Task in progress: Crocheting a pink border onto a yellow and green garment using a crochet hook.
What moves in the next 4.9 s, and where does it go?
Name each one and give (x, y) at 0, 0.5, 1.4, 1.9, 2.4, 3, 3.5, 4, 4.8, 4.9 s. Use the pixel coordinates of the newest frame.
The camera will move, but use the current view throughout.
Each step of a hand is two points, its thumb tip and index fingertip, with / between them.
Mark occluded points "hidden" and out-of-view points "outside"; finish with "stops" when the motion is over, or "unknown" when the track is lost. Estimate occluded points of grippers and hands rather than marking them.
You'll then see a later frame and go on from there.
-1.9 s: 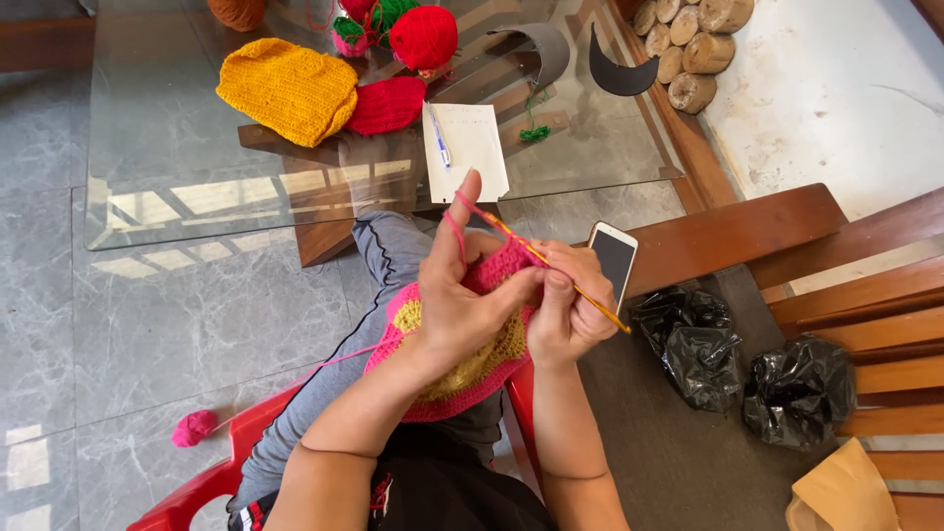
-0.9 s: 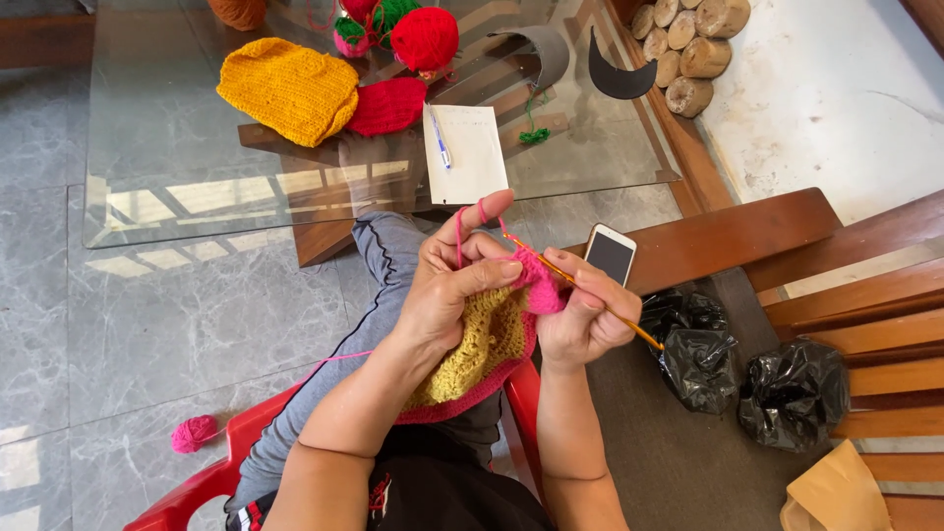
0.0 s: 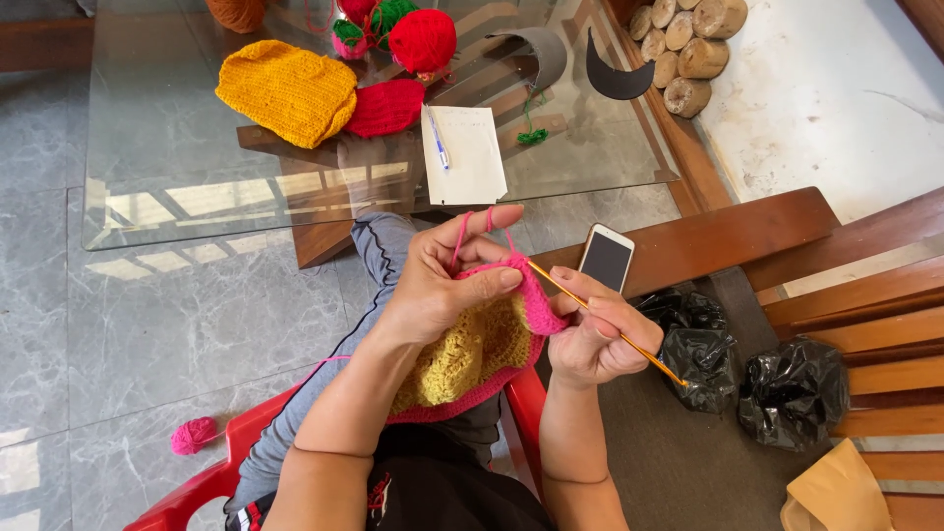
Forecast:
orange crochet hook: (605, 322) (598, 327) (610, 301) (607, 303) (599, 320) (613, 299) (595, 284) (603, 278) (620, 306) (621, 291)
left hand: (521, 279)/(517, 214) (503, 277)/(513, 225) (520, 282)/(525, 224) (522, 293)/(522, 214) (517, 287)/(520, 215) (524, 291)/(523, 215) (532, 281)/(529, 227) (527, 278)/(519, 223) (501, 290)/(520, 248) (515, 290)/(527, 240)
right hand: (616, 334)/(605, 310) (601, 336)/(595, 315) (633, 314)/(617, 295) (633, 316)/(614, 301) (599, 333)/(593, 309) (639, 311)/(615, 296) (622, 292)/(599, 280) (636, 291)/(613, 278) (647, 314)/(623, 300) (655, 298)/(628, 285)

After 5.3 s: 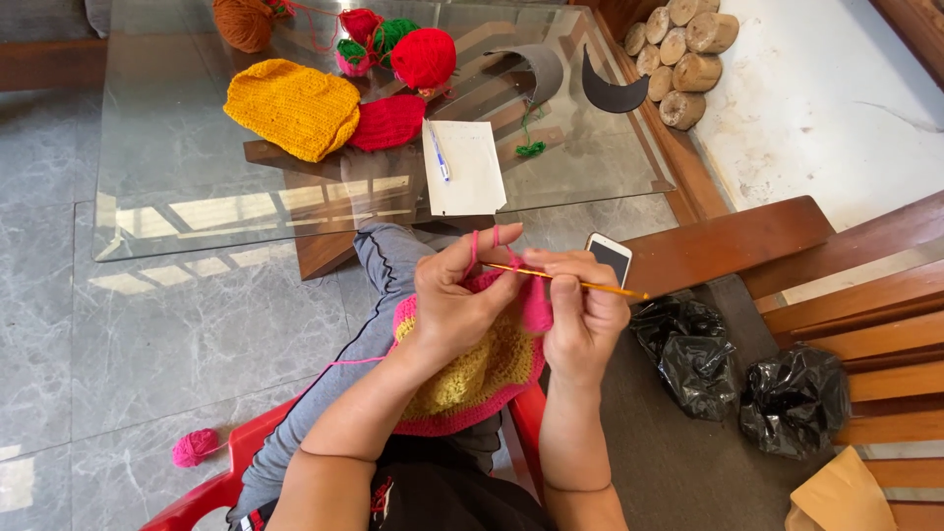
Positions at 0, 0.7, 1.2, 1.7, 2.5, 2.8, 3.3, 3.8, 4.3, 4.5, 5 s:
orange crochet hook: (565, 280) (598, 270) (591, 271) (585, 275) (596, 298) (574, 319) (581, 321) (593, 284) (548, 290) (561, 285) (614, 310)
left hand: (522, 268)/(517, 228) (484, 259)/(504, 231) (526, 291)/(492, 178) (519, 297)/(500, 192) (494, 296)/(489, 193) (489, 270)/(469, 184) (493, 268)/(478, 188) (515, 289)/(517, 216) (536, 296)/(471, 182) (527, 301)/(481, 181) (509, 286)/(488, 188)
right hand: (562, 272)/(550, 275) (594, 266)/(594, 259) (621, 281)/(598, 272) (610, 290)/(593, 278) (609, 299)/(590, 294) (552, 304)/(545, 295) (576, 333)/(563, 310) (603, 291)/(584, 279) (533, 297)/(541, 287) (571, 292)/(554, 277) (626, 318)/(610, 309)

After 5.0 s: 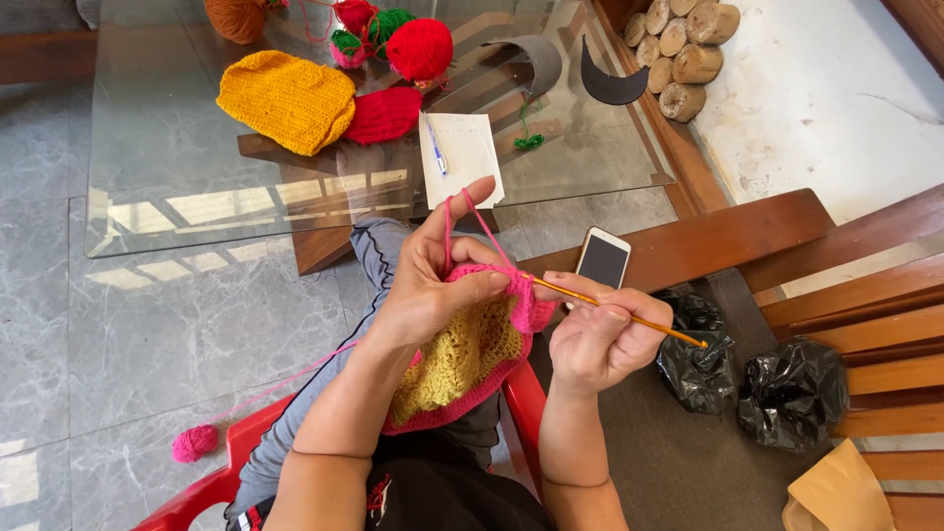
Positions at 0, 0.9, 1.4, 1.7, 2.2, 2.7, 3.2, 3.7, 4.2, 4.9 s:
orange crochet hook: (612, 308) (568, 291) (607, 316) (612, 318) (600, 286) (539, 303) (590, 277) (577, 281) (593, 279) (602, 274)
left hand: (507, 284)/(485, 185) (508, 275)/(488, 195) (493, 284)/(499, 220) (517, 305)/(519, 220) (527, 283)/(509, 208) (524, 263)/(456, 184) (506, 275)/(502, 189) (519, 278)/(496, 188) (510, 283)/(490, 192) (506, 283)/(505, 218)
right hand: (625, 316)/(608, 306) (572, 304)/(563, 285) (618, 326)/(601, 311) (623, 326)/(607, 310) (623, 294)/(602, 284) (538, 303)/(524, 288) (602, 274)/(577, 264) (564, 280)/(568, 261) (599, 280)/(578, 268) (633, 273)/(606, 269)

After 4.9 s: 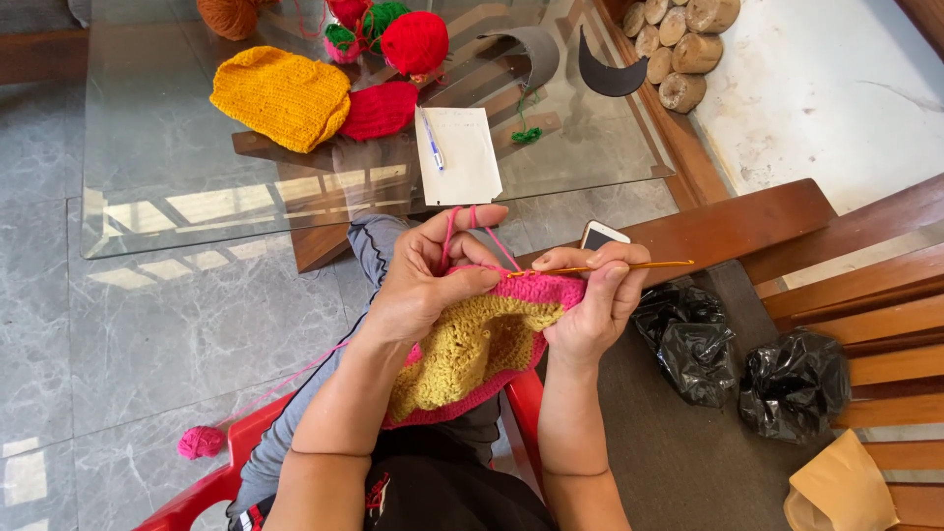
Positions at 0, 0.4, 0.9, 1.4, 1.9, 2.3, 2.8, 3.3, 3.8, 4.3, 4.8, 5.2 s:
orange crochet hook: (599, 268) (572, 308) (576, 304) (562, 273) (576, 277) (552, 279) (608, 308) (582, 266) (554, 272) (596, 258) (545, 281) (551, 276)
small pink yarn ball: (201, 442) (201, 442) (201, 442) (201, 442) (201, 442) (201, 442) (201, 442) (201, 442) (201, 442) (201, 442) (215, 457) (201, 478)
left hand: (502, 278)/(500, 212) (495, 260)/(478, 198) (505, 269)/(489, 195) (527, 292)/(518, 229) (518, 290)/(503, 195) (516, 279)/(505, 201) (503, 276)/(502, 216) (519, 279)/(508, 201) (528, 284)/(519, 212) (473, 240)/(481, 274) (528, 281)/(492, 194) (526, 277)/(495, 195)
right hand: (630, 267)/(603, 263) (556, 292)/(558, 280) (568, 311)/(563, 292) (565, 273)/(549, 266) (566, 272)/(568, 267) (544, 277)/(541, 267) (614, 308)/(606, 301) (597, 268)/(572, 262) (560, 263)/(539, 264) (618, 253)/(604, 259) (523, 279)/(531, 276) (533, 270)/(542, 264)

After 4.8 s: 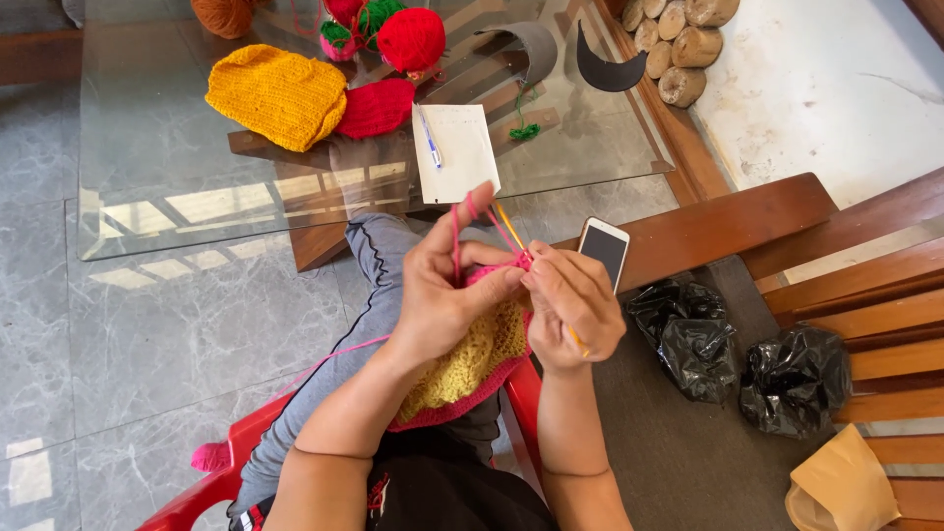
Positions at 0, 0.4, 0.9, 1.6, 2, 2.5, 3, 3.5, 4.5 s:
orange crochet hook: (541, 277) (548, 272) (592, 298) (592, 319) (588, 311) (590, 306) (575, 290) (568, 277) (606, 314)
small pink yarn ball: (211, 457) (200, 478) stops
left hand: (525, 278)/(488, 190) (522, 274)/(491, 191) (509, 272)/(488, 192) (488, 272)/(488, 199) (518, 275)/(497, 190) (497, 264)/(478, 193) (522, 279)/(474, 183) (506, 268)/(452, 176) (515, 300)/(510, 210)
right hand: (519, 275)/(527, 273) (530, 266)/(539, 261) (589, 300)/(585, 287) (590, 324)/(587, 311) (588, 315)/(583, 302) (594, 313)/(586, 299) (582, 296)/(572, 286) (572, 287)/(567, 273) (609, 323)/(600, 309)

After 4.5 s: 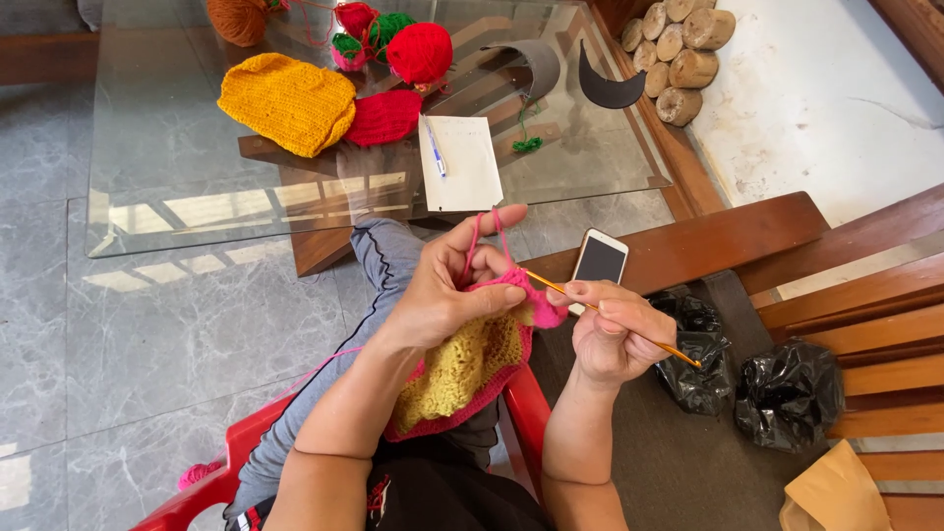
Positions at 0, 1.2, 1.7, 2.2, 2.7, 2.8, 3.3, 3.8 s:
orange crochet hook: (609, 317) (574, 267) (601, 265) (604, 296) (597, 301) (607, 308) (572, 271) (589, 275)
left hand: (522, 301)/(519, 214) (532, 281)/(519, 196) (519, 287)/(519, 215) (513, 275)/(506, 214) (510, 275)/(501, 212) (510, 282)/(504, 226) (524, 287)/(523, 236) (532, 321)/(508, 187)
right hand: (613, 326)/(604, 312) (558, 272)/(565, 260) (633, 261)/(611, 255) (611, 296)/(605, 288) (593, 308)/(579, 290) (612, 318)/(596, 300) (584, 271)/(568, 266) (612, 272)/(590, 268)

